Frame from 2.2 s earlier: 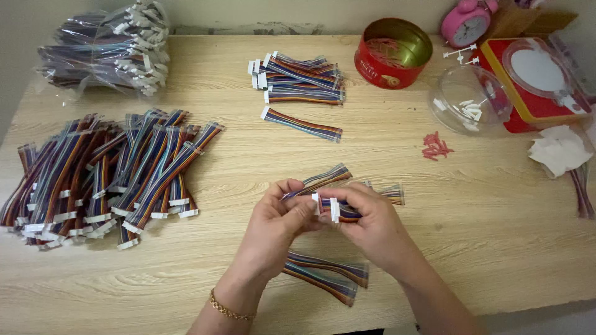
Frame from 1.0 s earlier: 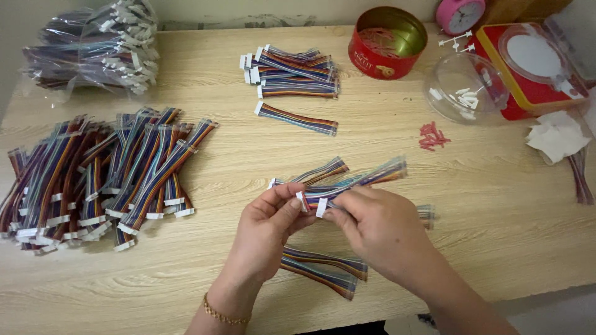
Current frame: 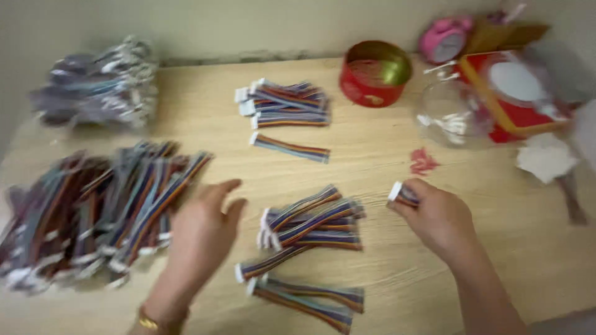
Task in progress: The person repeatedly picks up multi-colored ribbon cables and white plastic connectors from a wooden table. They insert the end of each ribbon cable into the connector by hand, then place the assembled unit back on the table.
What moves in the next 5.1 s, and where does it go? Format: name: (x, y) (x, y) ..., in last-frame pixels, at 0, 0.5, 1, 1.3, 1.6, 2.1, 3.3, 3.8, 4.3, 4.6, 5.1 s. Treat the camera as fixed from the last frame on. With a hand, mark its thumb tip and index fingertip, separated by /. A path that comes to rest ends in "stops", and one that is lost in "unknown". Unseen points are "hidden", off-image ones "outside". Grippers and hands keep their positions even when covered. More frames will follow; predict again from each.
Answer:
rainbow ribbon cable with white connector: (412, 198) (441, 168) (422, 163) (421, 160) (420, 160) (438, 154) (390, 220) (319, 250) (312, 248) (322, 248) (324, 247)
rainbow ribbon cable with white connector: (291, 148) (275, 147) (286, 165) (283, 189) (282, 198) (291, 208) (286, 206) (332, 217) (328, 226) (316, 231) (343, 215)
left hand: (241, 202)/(235, 185) (246, 141)/(234, 133) (253, 172)/(237, 167) (252, 207)/(243, 203) (246, 221)/(246, 206) (262, 239)/(260, 221) (256, 229)/(261, 217) (273, 230)/(278, 217) (282, 234)/(269, 213) (279, 236)/(269, 214) (284, 234)/(283, 219)
right hand: (389, 204)/(402, 193) (425, 169)/(434, 167) (408, 167)/(414, 159) (409, 162)/(421, 162) (407, 164)/(421, 161) (419, 159)/(420, 156) (369, 193)/(363, 187) (314, 253)/(292, 235) (294, 260)/(284, 221) (298, 259)/(285, 227) (309, 259)/(294, 225)

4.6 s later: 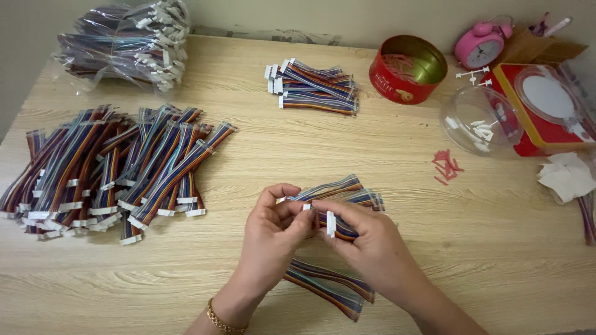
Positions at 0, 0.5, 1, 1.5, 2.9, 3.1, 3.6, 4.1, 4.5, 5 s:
rainbow ribbon cable with white connector: (349, 230) (350, 230) (339, 244) (341, 235) (350, 230) (358, 217) (379, 224) (366, 193) (438, 190) (454, 187)
rainbow ribbon cable with white connector: (343, 214) (372, 203) (365, 208) (362, 205) (357, 208) (330, 209) (343, 206) (331, 206) stops
left hand: (306, 213)/(298, 191) (311, 213)/(310, 199) (313, 221)/(302, 199) (315, 212)/(298, 196) (312, 212)/(312, 203) (305, 205)/(309, 197) (312, 227)/(321, 218) (283, 197)/(274, 168) (279, 65)/(279, 53) (290, 69)/(284, 61)
right hand: (324, 238)/(316, 204) (333, 240)/(324, 204) (330, 242)/(317, 212) (329, 238)/(315, 203) (331, 242)/(326, 200) (337, 234)/(343, 201) (332, 231)/(350, 235) (349, 203)/(355, 191) (421, 189)/(431, 183) (436, 184)/(444, 181)

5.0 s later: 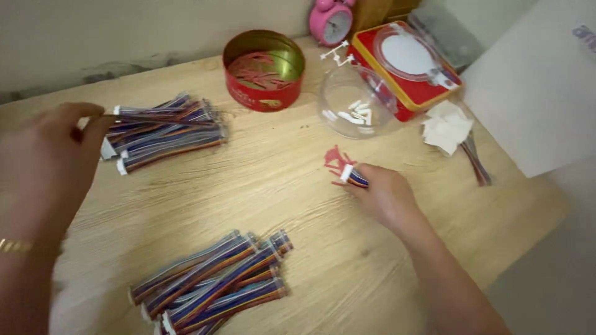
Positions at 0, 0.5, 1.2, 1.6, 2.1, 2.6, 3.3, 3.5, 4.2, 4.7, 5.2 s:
rainbow ribbon cable with white connector: (359, 180) (339, 176) (271, 281) (264, 310) (249, 300) (231, 321) outside outside outside outside outside
rainbow ribbon cable with white connector: (160, 118) (172, 261) (205, 278) (161, 275) (229, 269) (249, 278) (267, 287) (261, 294) (267, 289) (267, 283) (264, 285)
small red plastic clip: hidden hidden hidden hidden (204, 305) (191, 316) (192, 327) hidden hidden hidden (197, 329)
left hand: (106, 122)/(94, 114) (90, 282)/(99, 269) (154, 320)/(163, 302) (126, 326)/(127, 307) (154, 317)/(167, 298) (174, 314)/(187, 296) (194, 327)/(190, 313) (186, 331)/(173, 320) (193, 324)/(183, 310) (199, 324)/(201, 312) (198, 326)/(204, 310)
right hand: (340, 184)/(348, 175) (341, 183)/(345, 171) (243, 285)/(239, 282) (226, 321)/(222, 311) (212, 326)/(196, 288) outside/(185, 302) (232, 334)/(172, 332) outside outside/(188, 322) (236, 334)/(183, 315) outside/(183, 329)

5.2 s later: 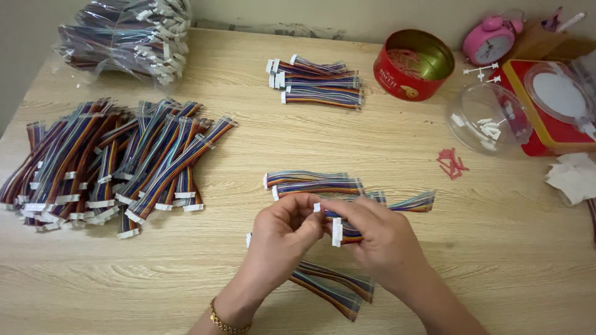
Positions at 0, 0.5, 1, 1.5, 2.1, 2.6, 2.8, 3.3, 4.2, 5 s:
rainbow ribbon cable with white connector: (354, 233) (339, 245) (352, 237) (356, 234) (355, 235) (346, 238) (352, 236) (364, 230) (363, 217) (372, 225)
rainbow ribbon cable with white connector: (377, 208) (383, 215) (381, 211) (372, 211) (379, 212) (383, 215) (379, 214) (371, 216) (354, 209) (353, 204)
left hand: (320, 213)/(326, 207) (320, 212)/(319, 206) (323, 215)/(327, 207) (324, 214)/(329, 209) (322, 220)/(329, 209) (323, 214)/(325, 207) (326, 216)/(330, 211) (320, 214)/(328, 210) (307, 205)/(315, 203) (315, 218)/(322, 213)
right hand: (340, 241)/(325, 201) (337, 242)/(323, 205) (343, 244)/(329, 204) (334, 245)/(327, 203) (337, 250)/(324, 204) (336, 240)/(323, 203) (339, 246)/(328, 205) (335, 236)/(331, 204) (335, 240)/(344, 188) (332, 226)/(347, 231)

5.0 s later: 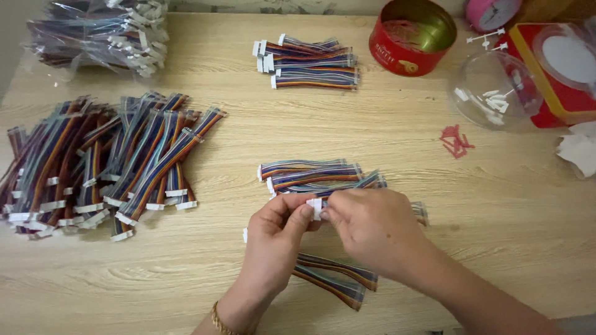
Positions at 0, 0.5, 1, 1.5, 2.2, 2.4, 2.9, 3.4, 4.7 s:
rainbow ribbon cable with white connector: (368, 211) (428, 174) (462, 158) (438, 145) (374, 211) (353, 205) (325, 214) (338, 211) (338, 224)
rainbow ribbon cable with white connector: (347, 190) (320, 210) (320, 210) (320, 210) hidden hidden hidden hidden hidden
rainbow ribbon cable with white connector: hidden (304, 46) (298, 44) (307, 74) (300, 170) (312, 173) (353, 194) (359, 190) (384, 190)
left hand: (309, 207)/(317, 202) (256, 136)/(253, 128) (261, 59)/(260, 50) (258, 87)/(250, 76) (261, 162)/(268, 156) (272, 175)/(278, 171) (302, 194)/(298, 177) (302, 196)/(301, 183) (308, 201)/(312, 190)
right hand: (326, 215)/(342, 219) (408, 182)/(419, 175) (450, 160)/(458, 153) (430, 144)/(436, 141) (341, 201)/(333, 195) (325, 210)/(313, 190) (326, 215)/(305, 168) (319, 222)/(306, 184) (335, 228)/(317, 191)

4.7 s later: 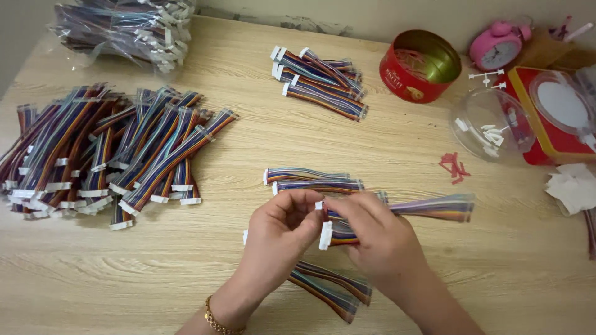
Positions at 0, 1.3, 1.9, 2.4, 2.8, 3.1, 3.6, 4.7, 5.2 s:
rainbow ribbon cable with white connector: (347, 236) (338, 238) (355, 227) (343, 243) (350, 243) (351, 244) (359, 235) (378, 225) (375, 224)
rainbow ribbon cable with white connector: (398, 207) (383, 214) (375, 207) (386, 213) (380, 217) (383, 219) (382, 214) (358, 202) (351, 203)
small red plastic clip: (325, 211) hidden (320, 213) hidden hidden hidden (326, 218) (316, 221) (318, 218)
left hand: (320, 212)/(324, 202) (317, 211)/(302, 197) (308, 210)/(301, 191) (313, 216)/(320, 203) (321, 219)/(326, 209) (321, 218)/(325, 207) (317, 216)/(327, 207) (311, 221)/(320, 214) (312, 217)/(321, 209)
right hand: (343, 240)/(331, 202) (335, 233)/(319, 200) (328, 237)/(321, 202) (344, 244)/(324, 209) (341, 247)/(325, 207) (346, 244)/(326, 206) (338, 243)/(325, 203) (330, 228)/(349, 231) (331, 226)/(344, 227)

